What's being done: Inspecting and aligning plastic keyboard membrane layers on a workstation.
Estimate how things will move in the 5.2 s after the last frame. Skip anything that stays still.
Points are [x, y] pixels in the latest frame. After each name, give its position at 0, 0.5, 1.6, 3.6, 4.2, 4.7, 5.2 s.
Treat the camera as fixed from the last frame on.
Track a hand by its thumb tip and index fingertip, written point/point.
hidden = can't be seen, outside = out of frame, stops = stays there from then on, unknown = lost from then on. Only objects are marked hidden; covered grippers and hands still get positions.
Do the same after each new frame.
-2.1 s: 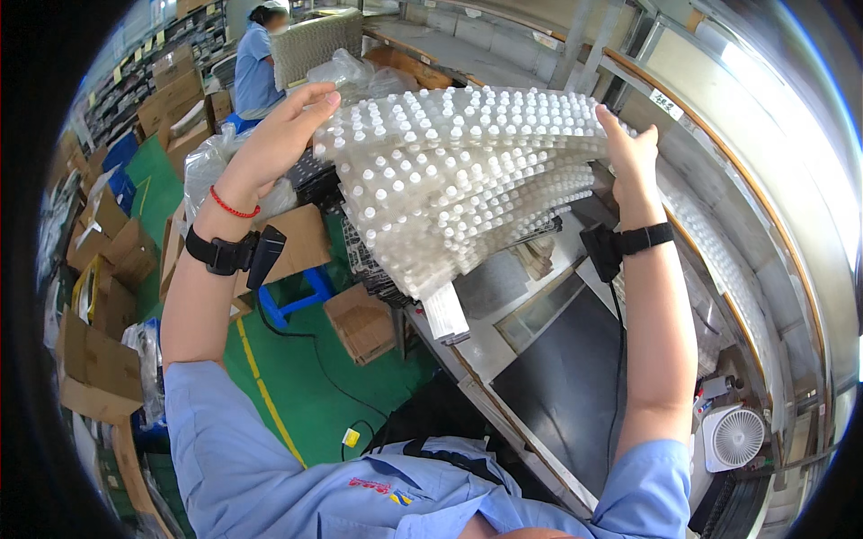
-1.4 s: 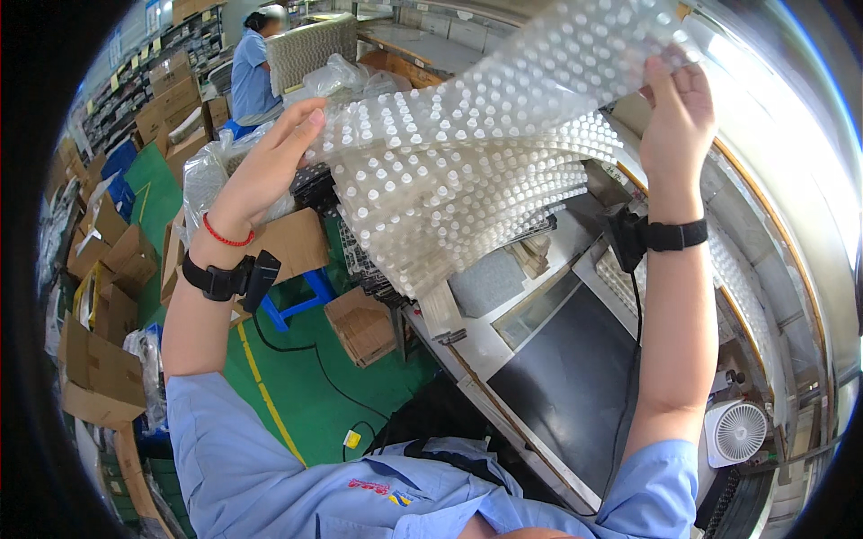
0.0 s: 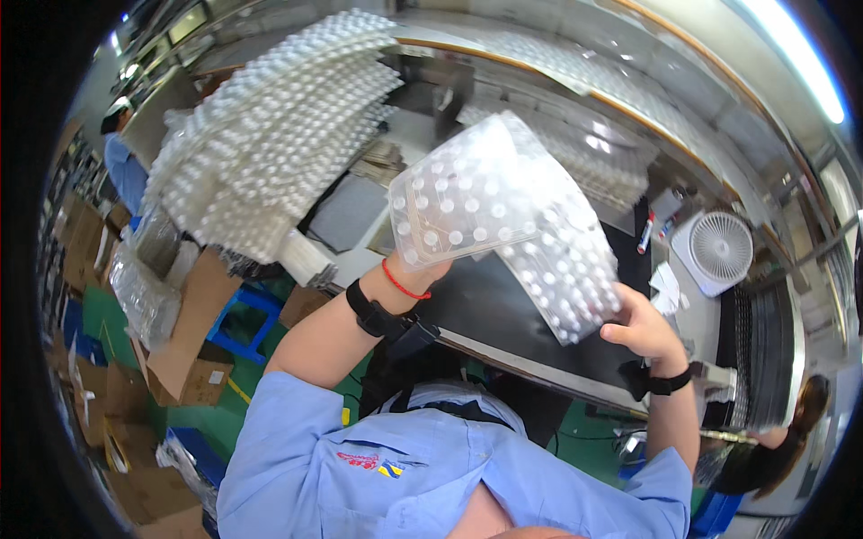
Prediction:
clear keyboard membrane with white domes: [519, 195] [539, 246] [504, 321] [535, 313] [537, 297] [532, 292] [530, 297]
clear keyboard membrane with white domes: [539, 256] [537, 282] [534, 229] stops
left hand: [443, 190]/[483, 172] [478, 213]/[492, 218] [403, 224]/[417, 225] [546, 341]/[580, 296] [560, 329]/[562, 320] [554, 332]/[577, 316] [543, 335]/[555, 331]
right hand: [599, 331]/[590, 290] [631, 284]/[630, 275] [613, 370]/[616, 351] [560, 374]/[593, 345] [580, 369]/[622, 336] [572, 369]/[587, 346] [683, 302]/[691, 283]

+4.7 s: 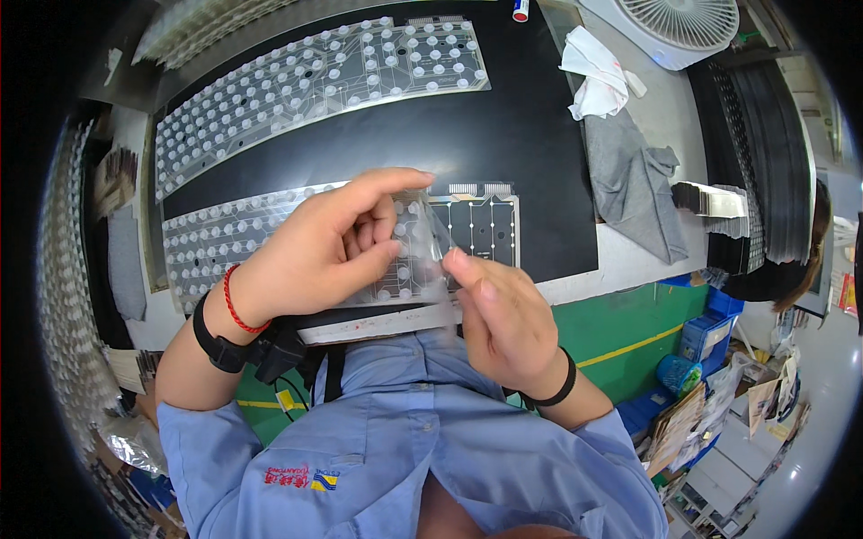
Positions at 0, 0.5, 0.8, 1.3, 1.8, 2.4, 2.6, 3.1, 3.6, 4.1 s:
clear keyboard membrane with white domes: [303, 222] [323, 214] [323, 222] [323, 246] [330, 255] [340, 269] [343, 269] [354, 279] [357, 277] [346, 279]
small white eraser: [635, 84] [635, 84] [636, 86] [505, 264] [494, 254] [512, 259] [469, 255] [509, 266] [546, 266] [454, 254]
left hand: [391, 253]/[422, 199] [382, 258]/[400, 240] [389, 286]/[404, 258] [389, 299]/[398, 286] [397, 294]/[400, 276] [381, 301]/[389, 282] [393, 297]/[398, 279] [383, 296]/[389, 277] [391, 300]/[392, 276] [389, 302]/[393, 275]
right hand: [457, 297]/[453, 273] [640, 92]/[642, 54] [628, 95]/[635, 76] [502, 281]/[504, 254] [503, 271]/[495, 250] [529, 281]/[519, 256] [487, 273]/[480, 255] [522, 279]/[515, 260] [553, 286]/[551, 263] [474, 274]/[461, 251]

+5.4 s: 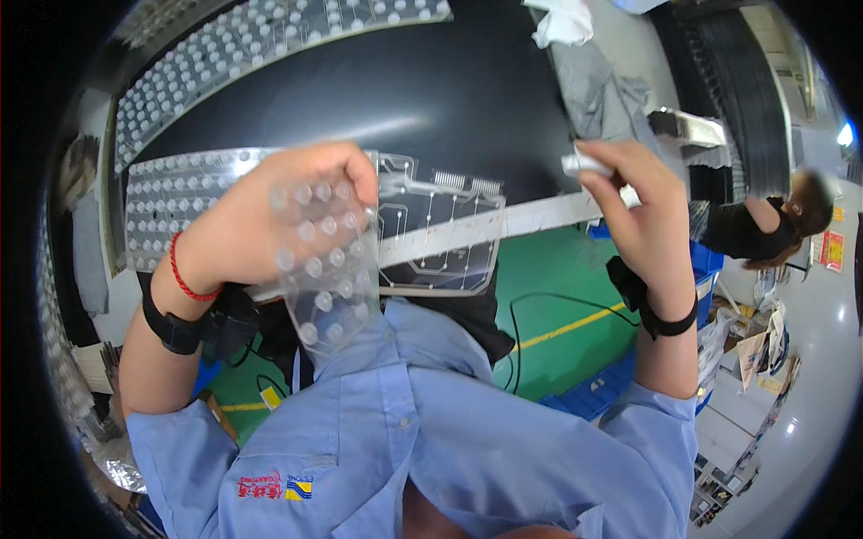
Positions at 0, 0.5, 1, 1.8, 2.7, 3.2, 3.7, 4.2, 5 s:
clear keyboard membrane with white domes: [303, 209] [280, 204] [301, 226] [331, 223] [329, 224] [299, 218] [317, 266] [262, 229] hidden
small white eraser: [584, 164] [536, 73] stops
white wiping cloth: [561, 22] [555, 5] [540, 267] [638, 166] [594, 175] [634, 261] [663, 141] stops
left hand: [360, 229]/[359, 204] [359, 232]/[363, 209] [354, 231]/[357, 202] [344, 220]/[352, 194] [272, 251]/[310, 177] [257, 272]/[282, 184] [312, 331]/[339, 258] [322, 311]/[316, 246] [226, 296]/[205, 292]
right hand: [588, 183]/[582, 158] [564, 23]/outside [572, 290]/[555, 276] [642, 177]/[640, 166] [585, 180]/[590, 155] [651, 265]/[636, 244] [521, 293]/[498, 244] [554, 179]/[539, 152] unknown

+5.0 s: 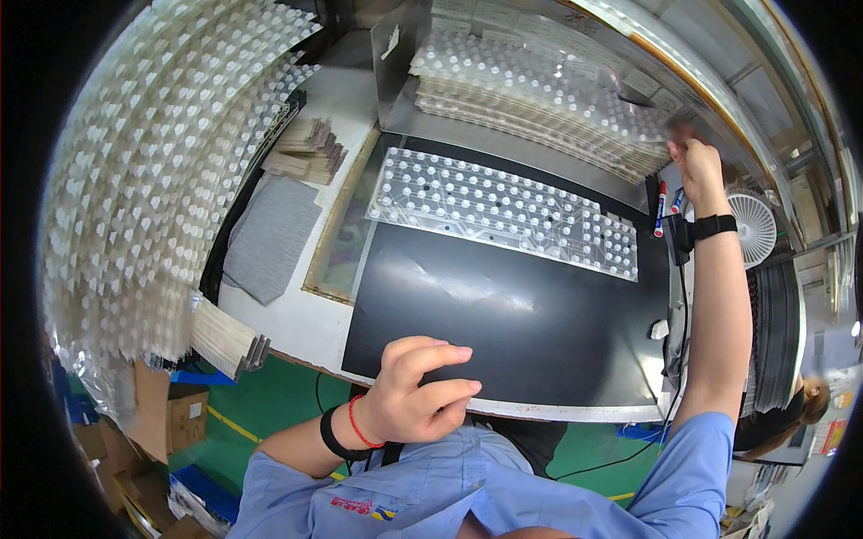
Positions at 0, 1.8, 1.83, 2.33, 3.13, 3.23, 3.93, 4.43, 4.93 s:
clear keyboard membrane with white domes: [546, 81] [523, 84] [522, 84] [553, 120] [553, 120] [553, 120] [553, 120] hidden hidden
clear keyboard membrane with white domes: [506, 209] [506, 209] [506, 209] [490, 278] [481, 353] [484, 357] stops
small white eraser: [659, 329] [659, 329] [659, 329] [659, 329] [659, 329] [659, 329] [659, 328] [606, 384] [606, 393]
left hand: [456, 392]/[471, 389] [464, 382]/[475, 367] [464, 382]/[475, 368] [470, 381]/[488, 354] [542, 395]/[573, 370] [559, 395]/[598, 373] [560, 384]/[570, 384] [555, 389]/[568, 390] [559, 396]/[562, 391]
right hand: [685, 126]/[676, 125] [596, 135]/[633, 95] [593, 136]/[631, 96] [531, 370]/[550, 300] [578, 429]/[569, 430] [576, 430]/[571, 433] [659, 335]/[666, 315] [601, 394]/[610, 381] [602, 410]/[605, 391]

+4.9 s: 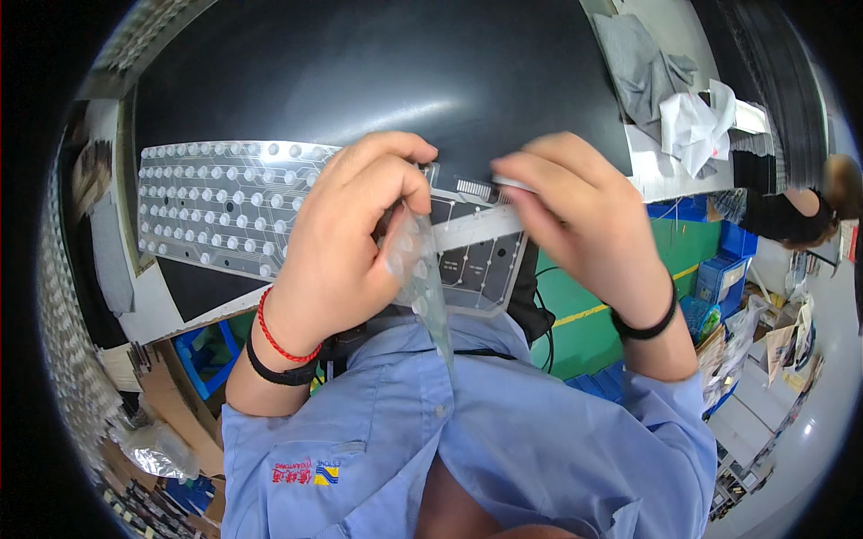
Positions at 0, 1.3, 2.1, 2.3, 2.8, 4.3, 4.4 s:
clear keyboard membrane with white domes: [317, 216] [311, 220] [326, 222] [323, 219] [294, 225] [321, 234] [320, 236]
small white eraser: [511, 182] [488, 176] [581, 198] [506, 193] [574, 189] [558, 59] [558, 59]
white wiping cloth: [697, 125] [697, 125] [697, 125] [697, 125] [697, 125] [645, 118] [580, 118]
left hand: [403, 222]/[403, 212] [385, 214]/[390, 194] [391, 219]/[397, 196] [388, 216]/[390, 197] [391, 213]/[399, 195] [386, 225]/[394, 207] [383, 225]/[391, 206]
right hand: [522, 213]/[505, 180] [509, 189]/[490, 163] [568, 206]/[562, 182] [526, 211]/[518, 187] [558, 196]/[549, 174] [666, 144]/[663, 119] [617, 140]/[604, 113]

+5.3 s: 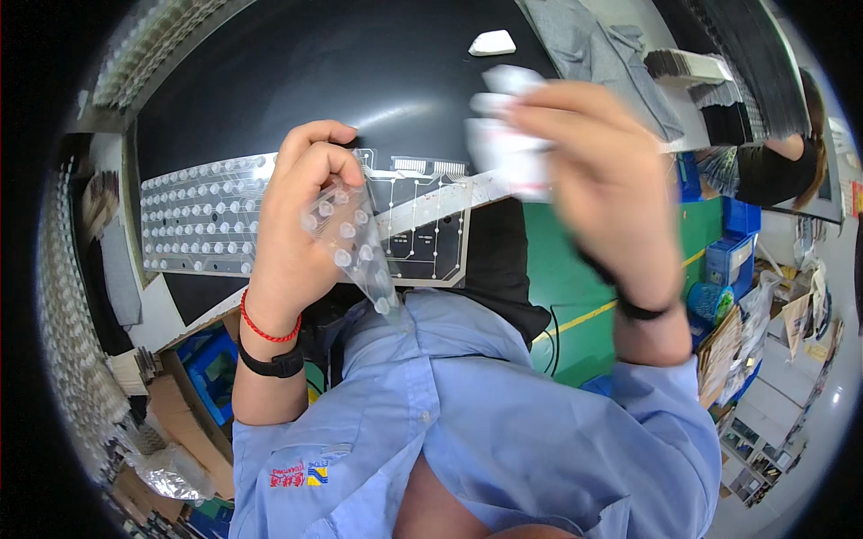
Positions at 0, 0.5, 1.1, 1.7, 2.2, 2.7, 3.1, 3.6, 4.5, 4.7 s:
clear keyboard membrane with white domes: [297, 216] [291, 218] [297, 207] [242, 98] [122, 46] hidden hidden hidden hidden hidden
white wiping cloth: [510, 137] [572, 104] [563, 111] [563, 111] [563, 111] [563, 111] [563, 111] [563, 111] hidden hidden
left hand: [346, 204]/[351, 185] [347, 199]/[349, 182] [282, 263]/[270, 264] [218, 305]/[204, 315] [224, 290]/[209, 294] [233, 297]/[218, 299] [238, 298]/[227, 295] unknown
right hand: [540, 150]/[524, 130] [595, 123]/[581, 80] [474, 211]/[445, 197] [476, 31]/[465, 10] unknown

